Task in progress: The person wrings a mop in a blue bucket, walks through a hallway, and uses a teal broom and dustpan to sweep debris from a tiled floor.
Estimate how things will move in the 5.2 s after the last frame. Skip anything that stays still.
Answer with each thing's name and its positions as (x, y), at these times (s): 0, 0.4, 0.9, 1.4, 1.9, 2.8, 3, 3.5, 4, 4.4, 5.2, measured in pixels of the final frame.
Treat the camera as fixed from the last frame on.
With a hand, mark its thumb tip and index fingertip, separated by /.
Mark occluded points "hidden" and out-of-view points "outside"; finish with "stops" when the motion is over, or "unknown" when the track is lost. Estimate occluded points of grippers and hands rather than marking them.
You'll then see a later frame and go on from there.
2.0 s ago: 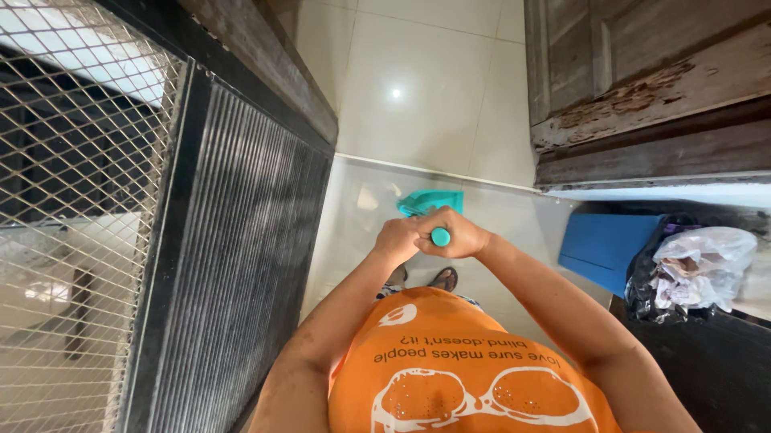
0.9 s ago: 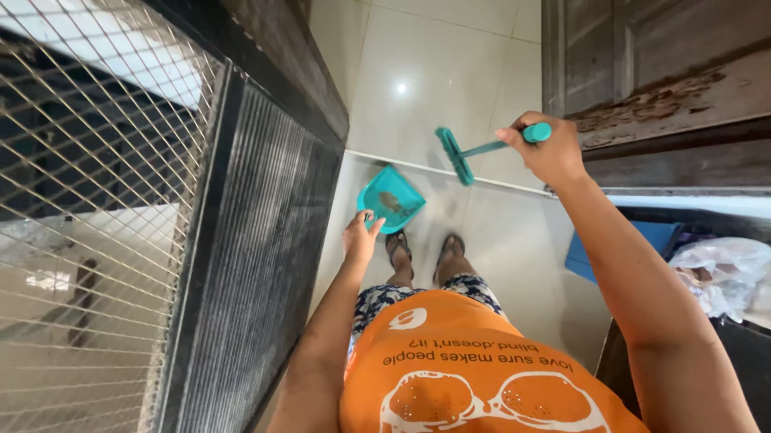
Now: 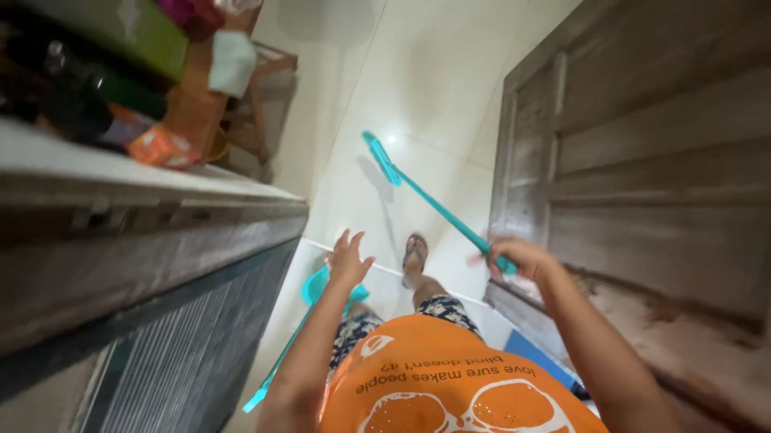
teal broom: (431, 202) (458, 143) (451, 9) outside outside outside outside outside outside outside outside
left hand: (373, 261)/(361, 234) (379, 188)/(370, 158) (339, 29)/outside outside outside outside outside outside outside outside outside
right hand: (489, 257)/(477, 253) (492, 209)/(487, 209) (467, 69)/(459, 73) outside (497, 31)/(490, 39) outside outside outside outside outside outside

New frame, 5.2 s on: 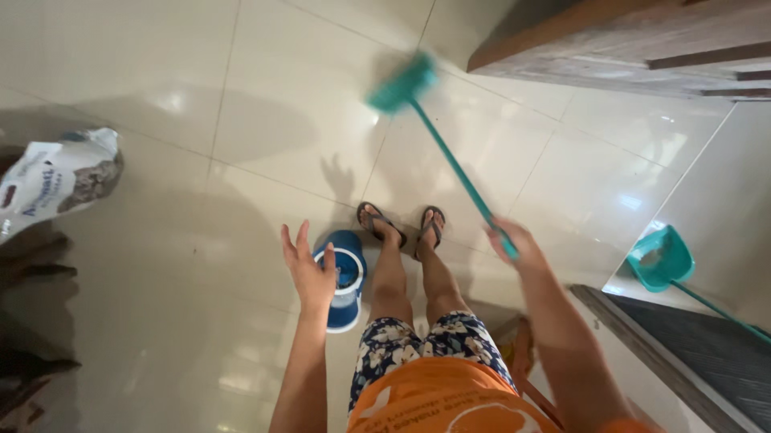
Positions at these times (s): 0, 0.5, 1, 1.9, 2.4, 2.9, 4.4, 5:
teal broom: (452, 159) (401, 185) (484, 208) (512, 249) (510, 183) (547, 224) (571, 271) (484, 221)
left hand: (330, 245)/(304, 221) (338, 251)/(313, 224) (344, 250)/(323, 221) (401, 254)/(390, 222) (416, 253)/(411, 219) (487, 250)/(494, 214) (474, 262)/(487, 228) (376, 258)/(363, 225)
right hand: (496, 217)/(489, 225) (447, 255)/(441, 256) (525, 272)/(519, 271) (549, 324)/(544, 310) (536, 233)/(532, 231) (566, 297)/(557, 288) (569, 347)/(571, 328) (543, 284)/(530, 273)

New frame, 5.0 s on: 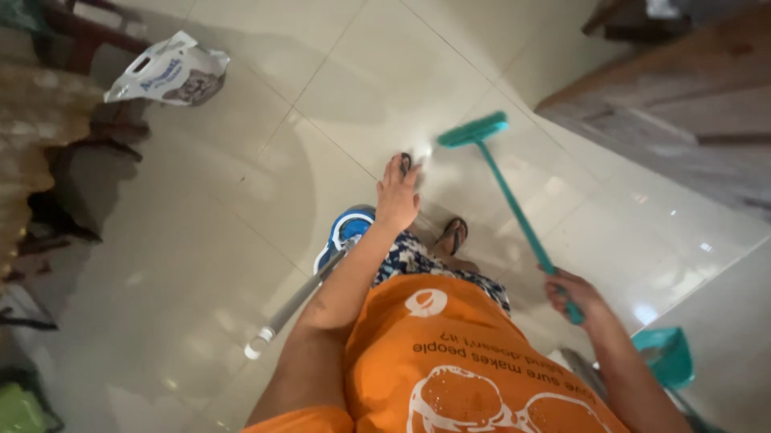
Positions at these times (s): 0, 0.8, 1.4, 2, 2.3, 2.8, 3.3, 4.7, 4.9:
teal broom: (516, 209) (312, 107) (380, 111) (507, 178) (484, 134) (485, 125) (611, 243) (590, 307) (594, 339)
left hand: (417, 198)/(420, 164) (295, 153)/(272, 128) (313, 121)/(293, 93) (350, 105)/(341, 71) (369, 86)/(367, 47) (411, 83)/(424, 44) (521, 177)/(547, 150) (683, 274)/(731, 267) (697, 270)/(746, 266)
right hand: (550, 278)/(540, 269) (349, 137)/(351, 139) (417, 159)/(415, 163) (522, 225)/(521, 231) (502, 197)/(502, 207) (483, 179)/(478, 180) (591, 293)/(586, 296) (567, 360)/(561, 354) (570, 381)/(567, 376)

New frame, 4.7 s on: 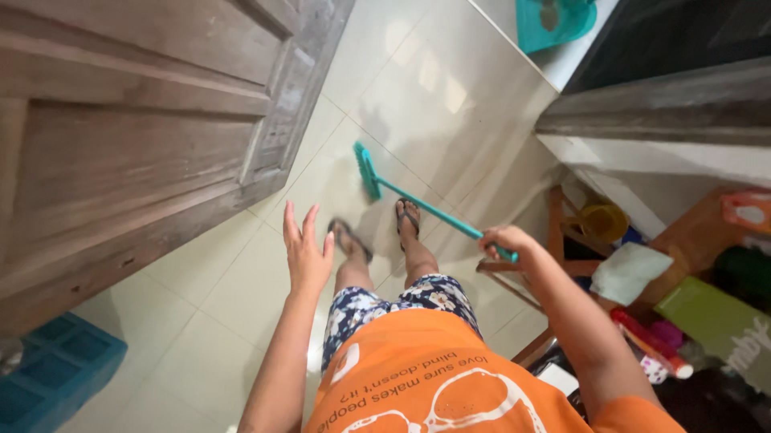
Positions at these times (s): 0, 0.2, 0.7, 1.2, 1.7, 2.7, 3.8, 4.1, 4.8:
teal broom: (428, 208) (472, 188) (496, 259) (524, 234) (539, 218) (380, 143) (473, 105) outside (537, 56)
left hand: (331, 235)/(316, 204) (326, 224)/(314, 191) (310, 155)/(313, 115) (388, 149)/(409, 116) (421, 145)/(444, 113) (348, 132)/(349, 91) (382, 80)/(386, 31) (373, 7)/outside outside
right hand: (481, 240)/(478, 240) (514, 225)/(513, 220) (506, 320)/(507, 307) (486, 240)/(483, 243) (499, 247)/(499, 246) (420, 184)/(418, 183) (507, 188)/(493, 181) (458, 63)/(457, 71) (535, 120)/(533, 127)

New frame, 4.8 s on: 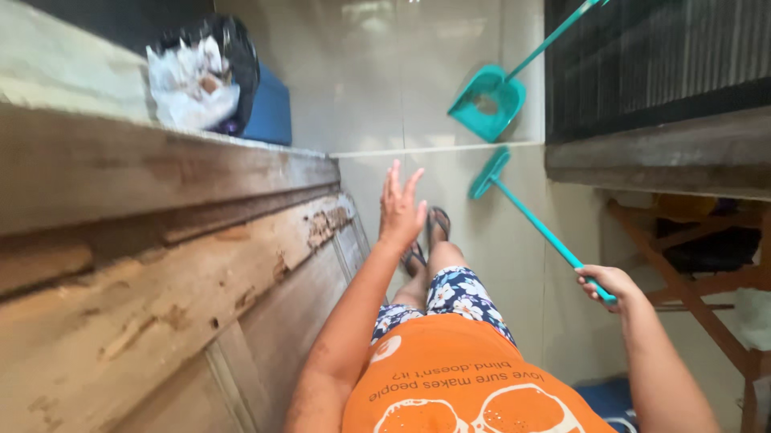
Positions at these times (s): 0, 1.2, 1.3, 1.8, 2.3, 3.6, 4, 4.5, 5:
teal broom: (535, 220) (543, 184) (525, 192) (492, 263) (472, 174) (528, 178) (521, 182) (479, 211) (516, 204)
left hand: (424, 205)/(419, 171) (572, 4)/outside outside (574, 5)/(594, 7) (568, 29)/(582, 20) (557, 36)/(573, 28) (553, 35)/(568, 27) (552, 40)/(568, 32) (549, 41)/(566, 33)
right hand: (576, 267)/(579, 272) (515, 236)/(520, 233) (483, 234)/(488, 232) (443, 248)/(449, 264) (417, 159)/(429, 174) (464, 209)/(486, 205) (452, 216)/(470, 212) (430, 199)/(446, 207) (455, 199)/(470, 212)

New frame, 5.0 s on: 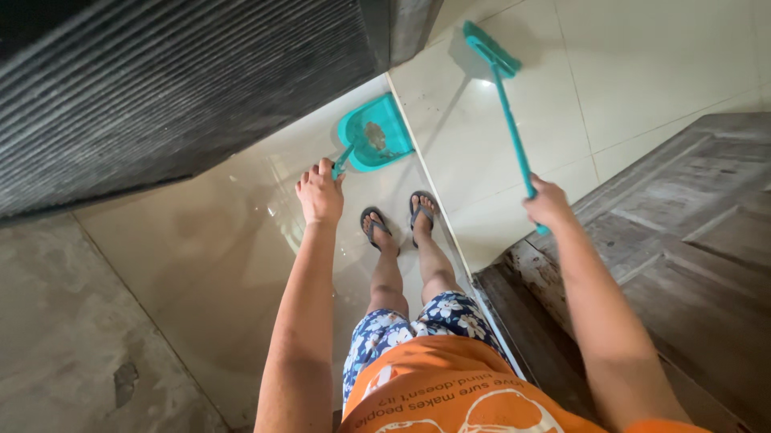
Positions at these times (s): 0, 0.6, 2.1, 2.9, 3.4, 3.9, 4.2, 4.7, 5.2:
teal broom: (511, 124) (545, 150) (545, 123) (482, 140) (488, 145) (512, 168) (529, 175) (403, 192) (369, 157)
teal long-handled dustpan: (373, 135) (371, 135) (369, 142) (362, 142) (360, 143) (368, 139) (376, 144) (328, 177) (314, 195)
left hand: (341, 178)/(330, 167) (345, 180)/(335, 169) (330, 178)/(318, 167) (331, 186)/(319, 176) (336, 184)/(324, 175) (337, 192)/(326, 181) (330, 196)/(319, 184) (245, 234)/(236, 225) (210, 268)/(201, 260)
right hand: (528, 204)/(534, 175) (579, 249)/(585, 214) (558, 199)/(564, 169) (504, 210)/(502, 180) (532, 224)/(529, 193) (569, 250)/(568, 220) (534, 244)/(538, 225) (447, 290)/(447, 261) (401, 224)/(400, 221)

